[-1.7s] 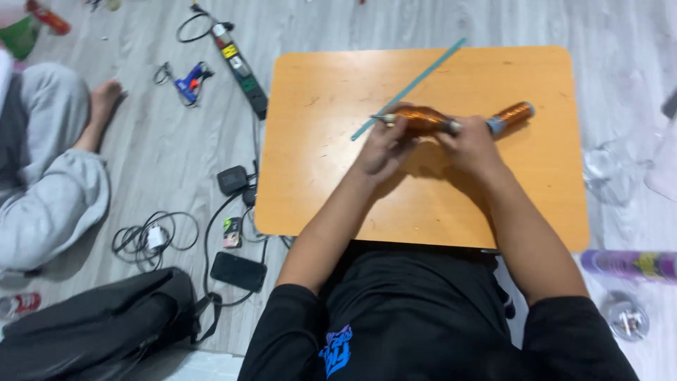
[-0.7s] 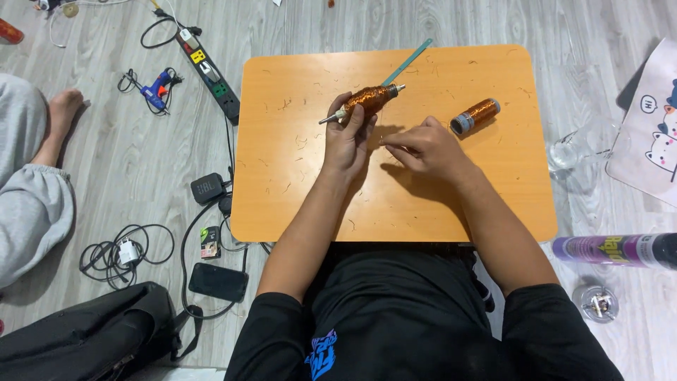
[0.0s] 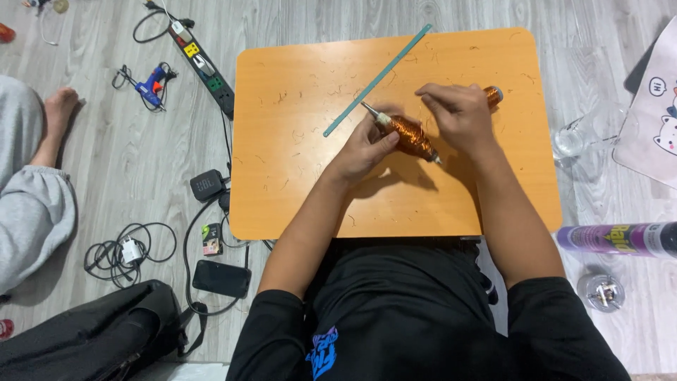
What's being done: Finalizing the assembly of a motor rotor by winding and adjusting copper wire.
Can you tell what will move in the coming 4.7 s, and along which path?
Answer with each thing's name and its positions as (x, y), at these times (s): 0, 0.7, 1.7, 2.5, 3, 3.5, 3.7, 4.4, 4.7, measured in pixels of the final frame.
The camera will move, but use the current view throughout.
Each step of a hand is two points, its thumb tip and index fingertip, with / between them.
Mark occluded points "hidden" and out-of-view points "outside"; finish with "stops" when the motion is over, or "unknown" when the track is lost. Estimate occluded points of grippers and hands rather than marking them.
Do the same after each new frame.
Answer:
copper-wound motor rotor: (406, 135) (376, 96) (398, 114) (373, 95) (385, 116) (387, 124) (387, 128) (390, 135) (392, 139)
left hand: (402, 136)/(403, 106) (366, 102)/(364, 81) (383, 119)/(386, 100) (389, 102)/(375, 82) (389, 127)/(386, 96) (389, 125)/(393, 109) (391, 129)/(396, 114) (395, 141)/(402, 124) (397, 147)/(406, 128)
right hand: (420, 94)/(414, 95) (401, 124)/(399, 117) (403, 91)/(403, 96) (400, 107)/(397, 105) (405, 101)/(405, 111) (405, 98)/(410, 107) (406, 97)/(410, 104) (414, 98)/(416, 105) (422, 87)/(424, 98)

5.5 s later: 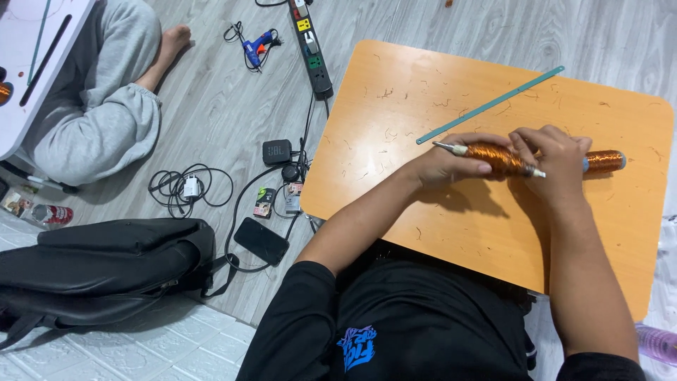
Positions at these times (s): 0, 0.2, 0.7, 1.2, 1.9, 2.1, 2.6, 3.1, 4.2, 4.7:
copper-wound motor rotor: (495, 160) (480, 132) (472, 128) (458, 116) (452, 115) (462, 118) (468, 121) (468, 120) (490, 168) (486, 138)
left hand: (490, 171)/(509, 143) (478, 140)/(489, 117) (487, 142)/(484, 111) (469, 123)/(468, 97) (465, 120)/(463, 98) (477, 125)/(473, 101) (473, 126)/(469, 101) (472, 130)/(469, 101) (485, 181)/(491, 155) (487, 152)/(480, 122)
right hand: (514, 137)/(514, 145) (507, 146)/(506, 150) (505, 151)/(506, 153) (524, 134)/(524, 139) (521, 139)/(519, 146) (508, 144)/(509, 138) (499, 144)/(490, 136) (491, 148)/(485, 139) (507, 148)/(507, 149) (498, 151)/(502, 160)

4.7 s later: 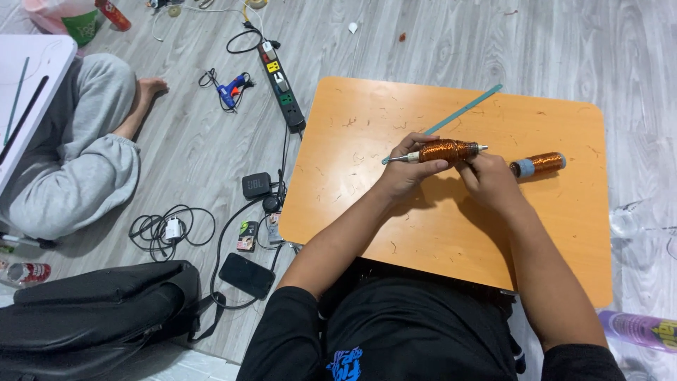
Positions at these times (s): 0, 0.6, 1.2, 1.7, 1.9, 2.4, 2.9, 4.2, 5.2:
copper-wound motor rotor: (442, 152) (440, 160) (449, 189) (431, 148) (441, 164) (446, 183) (429, 146) (423, 146) (420, 135)
left hand: (444, 164)/(435, 139) (450, 180)/(447, 154) (446, 206)/(453, 178) (439, 162)/(431, 139) (450, 192)/(451, 168) (442, 203)/(442, 172) (439, 159)/(426, 135) (440, 154)/(432, 135) (431, 151)/(419, 119)
right hand: (457, 163)/(463, 170) (463, 155)/(463, 164) (461, 159)/(462, 159) (445, 168)/(446, 169) (467, 158)/(459, 161) (461, 158)/(460, 163) (448, 166)/(452, 168) (448, 170)/(449, 171) (448, 168)/(441, 164)

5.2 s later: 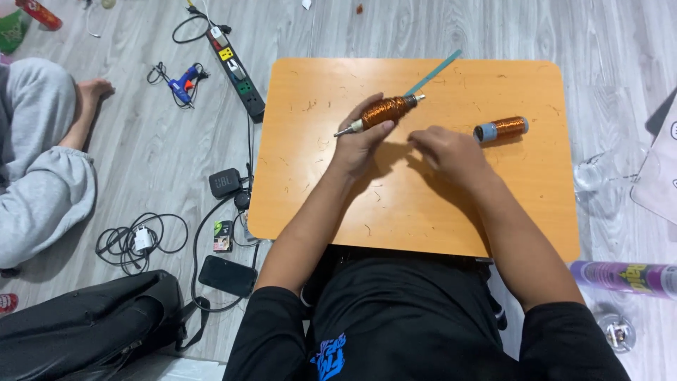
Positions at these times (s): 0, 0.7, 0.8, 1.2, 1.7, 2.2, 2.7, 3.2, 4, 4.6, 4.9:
copper-wound motor rotor: (383, 112) (408, 148) (403, 138) (391, 124) (410, 156) (397, 134) (402, 147) (386, 117) (404, 145) (378, 114) (384, 117)
left hand: (395, 128)/(380, 96) (411, 169)/(410, 130) (407, 157)/(401, 119) (404, 139)/(394, 110) (414, 178)/(415, 138) (417, 149)/(414, 127) (404, 162)/(400, 130) (397, 130)/(384, 105) (400, 162)/(404, 125) (376, 116)/(380, 108) (392, 122)/(379, 97)
right hand: (414, 144)/(407, 140) (424, 130)/(417, 127) (419, 153)/(416, 140) (424, 142)/(414, 138) (423, 134)/(422, 138) (422, 139)/(421, 138) (427, 149)/(415, 138) (411, 143)/(411, 137) (428, 129)/(428, 133) (413, 138)/(414, 139) (409, 149)/(409, 145)

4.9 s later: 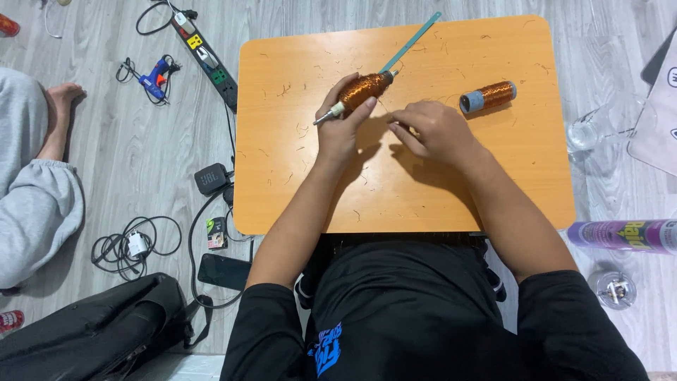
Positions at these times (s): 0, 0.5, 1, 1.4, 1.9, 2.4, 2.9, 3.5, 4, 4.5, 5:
copper-wound motor rotor: (362, 93) (395, 137) (362, 112) (362, 111) (374, 117) (370, 118) (309, 91) (337, 101) (326, 100) (313, 93) (331, 98)
left hand: (372, 99)/(355, 72) (399, 158)/(406, 122) (357, 124)/(365, 95) (358, 122)/(367, 95) (371, 121)/(379, 96) (362, 123)/(376, 97) (294, 99)/(306, 73) (321, 104)/(336, 78) (310, 104)/(325, 76) (298, 101)/(312, 75) (314, 101)/(328, 76)
right hand: (392, 125)/(392, 121) (410, 106)/(411, 105) (422, 102)/(411, 85) (414, 95)/(421, 96) (408, 105)/(405, 103) (444, 74)/(444, 69) (494, 65)/(478, 54) (421, 96)/(412, 70) (428, 83)/(425, 82) (483, 53)/(473, 53) (399, 112)/(391, 107)

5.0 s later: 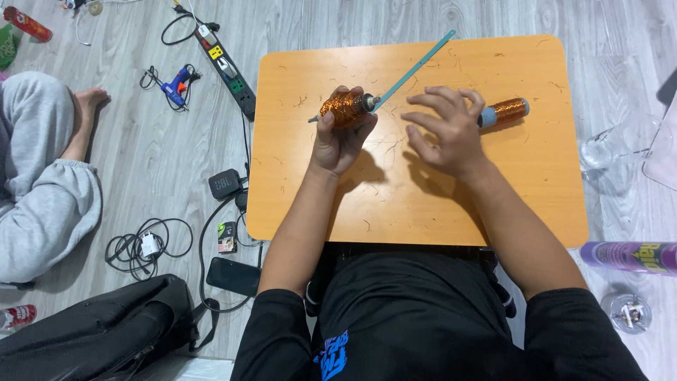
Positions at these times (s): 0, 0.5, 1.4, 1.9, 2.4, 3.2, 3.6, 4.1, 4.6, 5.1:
copper-wound motor rotor: (345, 109) (350, 107) (344, 100) (349, 102) (350, 100) (329, 94) (331, 98) (346, 105) (353, 106) (365, 111)
left hand: (329, 112)/(343, 88) (337, 107)/(348, 88) (328, 95)/(347, 88) (339, 98)/(350, 85) (336, 97)/(353, 92) (316, 95)/(326, 82) (318, 100)/(332, 85) (334, 103)/(344, 86) (343, 104)/(351, 88) (359, 109)/(366, 97)
right hand: (410, 125)/(403, 119) (406, 120)/(402, 127) (437, 142)/(436, 114) (435, 109)/(432, 114) (497, 93)/(501, 112) (493, 85)/(501, 63) (504, 120)/(478, 77) (401, 148)/(386, 136) (389, 134)/(390, 128) (417, 105)/(423, 95)

